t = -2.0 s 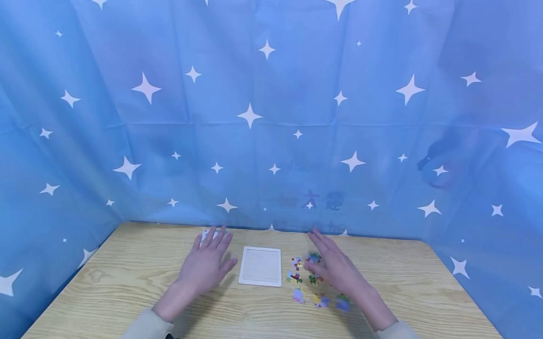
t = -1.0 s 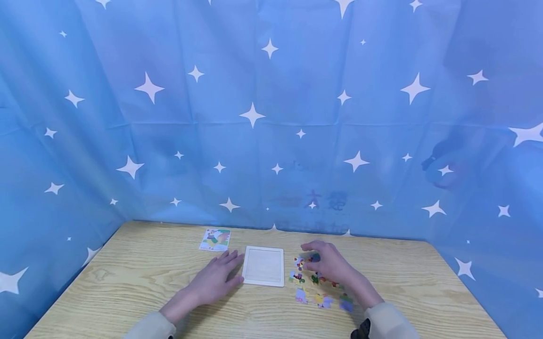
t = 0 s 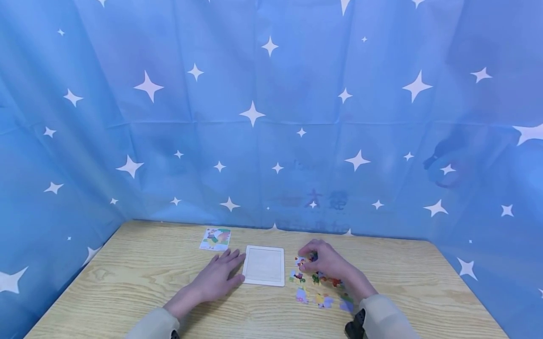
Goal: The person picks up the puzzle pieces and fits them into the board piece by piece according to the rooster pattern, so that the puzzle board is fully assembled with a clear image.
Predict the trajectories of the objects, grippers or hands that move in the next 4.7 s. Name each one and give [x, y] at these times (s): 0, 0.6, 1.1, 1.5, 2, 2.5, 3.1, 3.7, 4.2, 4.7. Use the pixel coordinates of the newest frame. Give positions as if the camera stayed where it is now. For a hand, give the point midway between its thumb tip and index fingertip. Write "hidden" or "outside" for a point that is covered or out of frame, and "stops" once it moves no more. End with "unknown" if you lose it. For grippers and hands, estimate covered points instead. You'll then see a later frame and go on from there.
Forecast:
rooster head puzzle piece: [300, 262] [300, 261] [300, 258] [294, 254] [275, 249] [261, 251] [255, 252] stops
right hand: [305, 262] [305, 262] [306, 257] [301, 250] [281, 246] [267, 248] [261, 250] [261, 251] [259, 256] [260, 257]

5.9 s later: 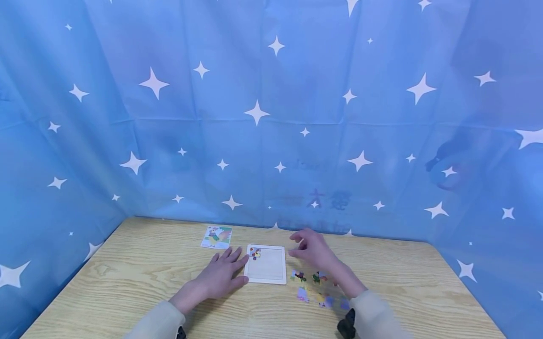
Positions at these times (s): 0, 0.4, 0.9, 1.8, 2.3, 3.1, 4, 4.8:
blue and green puzzle piece: [317, 258] [317, 258] [317, 258] [317, 257] [317, 257] [303, 253] [265, 252] [264, 252]
right hand: [296, 246] [318, 246] [323, 255] [321, 259] [321, 260] [310, 252] [272, 251] [269, 250]

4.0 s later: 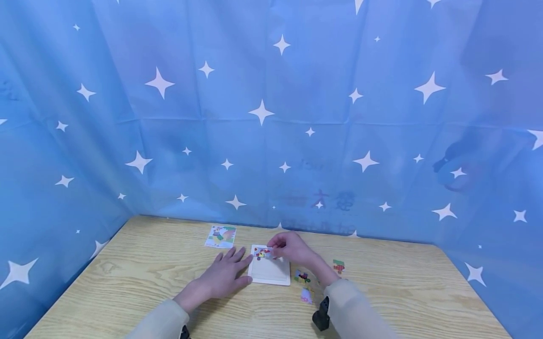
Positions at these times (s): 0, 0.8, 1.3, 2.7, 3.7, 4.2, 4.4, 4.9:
right hand: [276, 251] [273, 250] [273, 252] [312, 246] [346, 267] [346, 268] [346, 266] [341, 261]

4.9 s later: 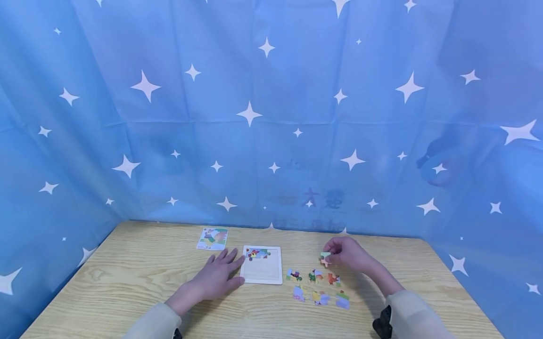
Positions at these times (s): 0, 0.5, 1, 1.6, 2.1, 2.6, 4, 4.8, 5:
green and red puzzle piece: [325, 259] [309, 251] [287, 250] [273, 251] stops
right hand: [331, 258] [316, 249] [294, 247] [279, 249] [280, 251] stops

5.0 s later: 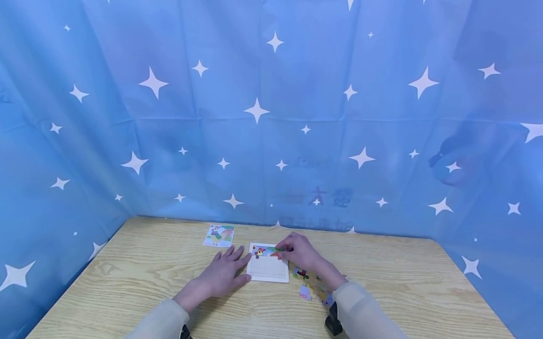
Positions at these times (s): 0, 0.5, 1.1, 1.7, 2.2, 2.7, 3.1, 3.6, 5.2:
right hand: [283, 252] [283, 253] [301, 249] [307, 267] [306, 273] [305, 273] [304, 274] [304, 274] [300, 263]

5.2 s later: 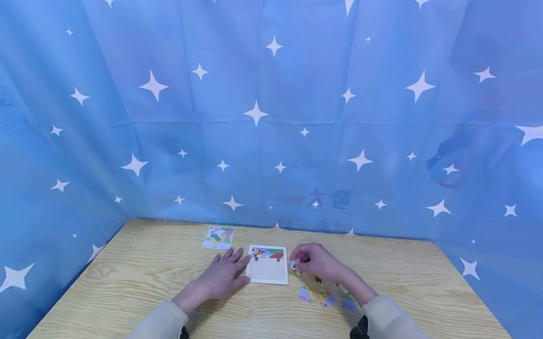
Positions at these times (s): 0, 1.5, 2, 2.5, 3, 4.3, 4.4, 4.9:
rooster body puzzle piece: [295, 266] [259, 264] stops
right hand: [300, 265] [264, 261] [262, 260] [261, 261] [263, 261] [265, 256] [271, 253] [307, 255]

